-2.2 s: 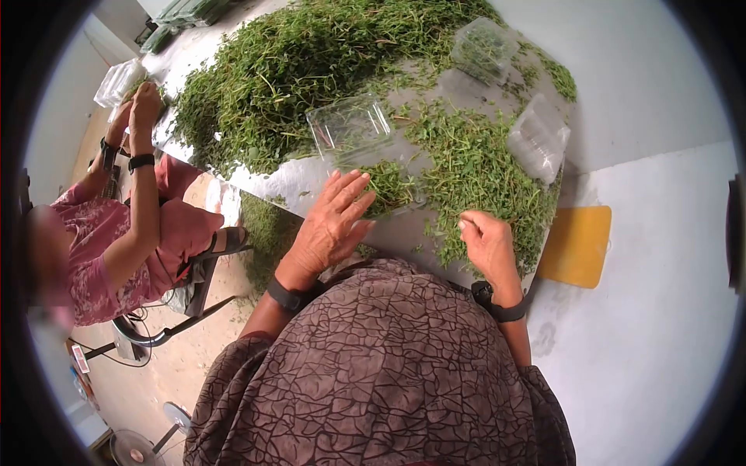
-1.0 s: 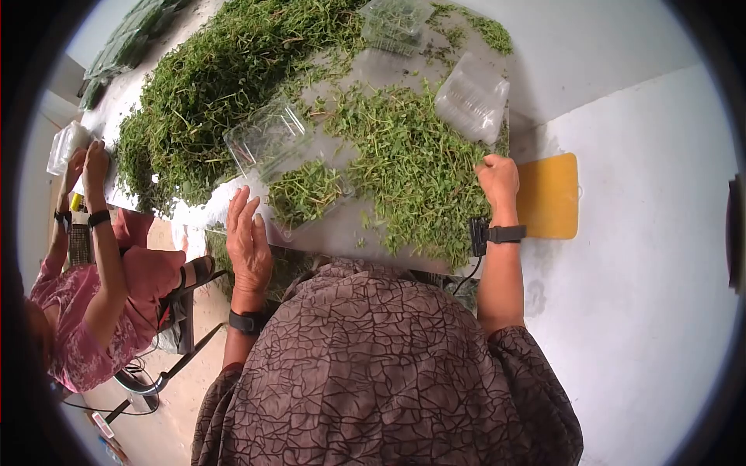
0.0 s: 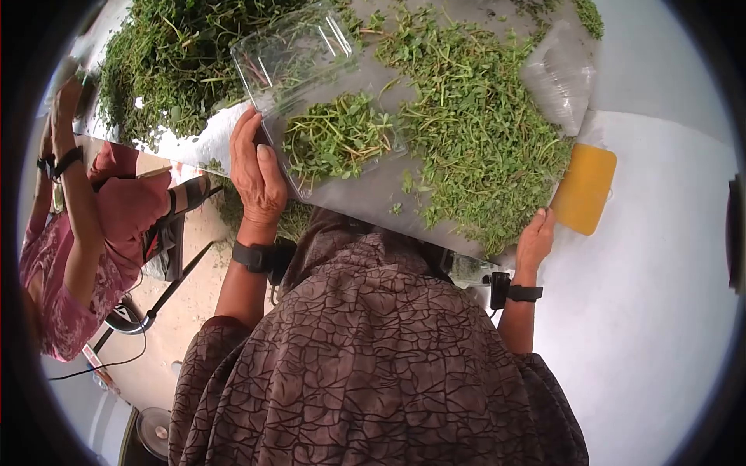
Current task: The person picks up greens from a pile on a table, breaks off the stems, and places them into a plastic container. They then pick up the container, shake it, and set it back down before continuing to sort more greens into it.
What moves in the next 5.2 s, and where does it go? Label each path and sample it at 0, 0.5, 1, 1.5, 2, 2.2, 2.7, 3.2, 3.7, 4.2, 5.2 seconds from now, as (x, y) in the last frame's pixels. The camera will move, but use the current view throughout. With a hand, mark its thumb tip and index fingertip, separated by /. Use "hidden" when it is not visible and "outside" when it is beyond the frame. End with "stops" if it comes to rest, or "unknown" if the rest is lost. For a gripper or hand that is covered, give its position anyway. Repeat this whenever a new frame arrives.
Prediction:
left hand: (260, 143)/(258, 112) (257, 148)/(258, 113) (252, 145)/(250, 113) (246, 155)/(238, 113) (262, 144)/(253, 129) (267, 142)/(260, 130) (259, 144)/(262, 122) (269, 244)/(274, 229) (289, 282)/(291, 271) (290, 289)/(291, 280) (234, 248)/(237, 237)
right hand: (538, 211)/(544, 209) (544, 211)/(534, 207) (541, 210)/(530, 206) (544, 212)/(532, 206) (547, 208)/(539, 202) (546, 206)/(538, 204) (541, 210)/(536, 212) (541, 213)/(534, 219) (537, 211)/(533, 222) (537, 211)/(534, 220) (539, 209)/(535, 212)

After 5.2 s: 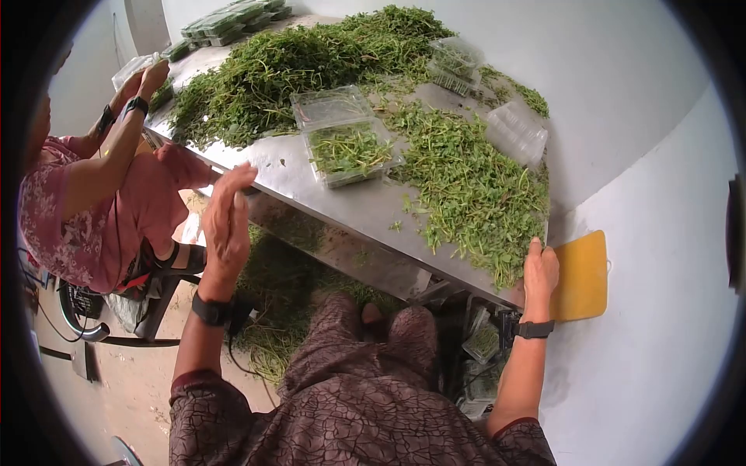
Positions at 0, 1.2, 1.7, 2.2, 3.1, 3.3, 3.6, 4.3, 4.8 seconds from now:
wilted sprig with dark leaves: hidden hidden hidden hidden hidden hidden (513, 195) (531, 212) (560, 144)
left hand: (242, 196)/(253, 179) (306, 137)/(301, 122) (302, 133)/(302, 120) (302, 135)/(304, 123) (305, 138)/(301, 123) stops
right hand: (536, 238)/(536, 256) (537, 236)/(537, 256) (537, 235)/(535, 254) (538, 238)/(535, 257) (522, 211)/(531, 205) (503, 200)/(514, 197) (515, 202)/(519, 205) (538, 213)/(534, 216) (572, 142)/(563, 140)

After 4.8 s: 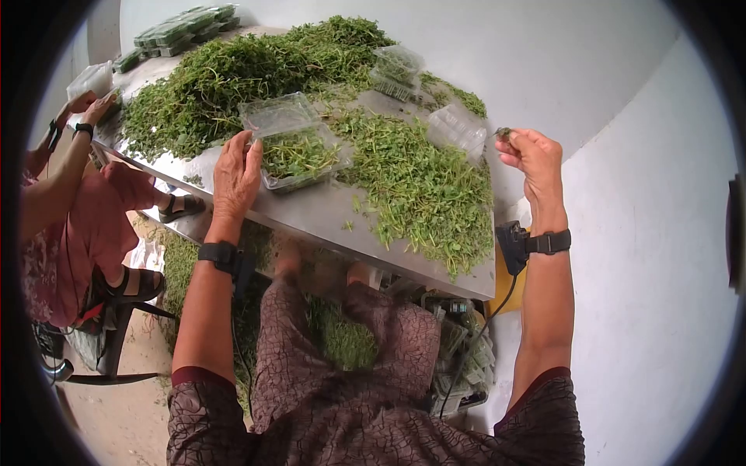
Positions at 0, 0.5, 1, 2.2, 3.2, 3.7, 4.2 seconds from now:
clear plastic clamshell container with greens: (291, 142) (291, 142) (291, 142) (299, 143) (304, 147) stops
wilted sprig with dark leaves: (501, 135) (512, 97) (501, 124) (393, 279) hidden hidden hidden
thin green sprig: hidden hidden hidden hidden (452, 173) (483, 191) (465, 244)
left hand: (257, 143)/(249, 133) (257, 144)/(249, 133) (257, 145)/(249, 131) (269, 159)/(274, 142) (263, 165)/(264, 146) (260, 155)/(261, 145) (264, 169)/(264, 151)
right hand: (513, 133)/(504, 132) (524, 100)/(515, 98) (516, 122)/(503, 121) (450, 243)/(433, 248) (457, 181)/(460, 183) (489, 194)/(485, 195) (476, 242)/(473, 239)

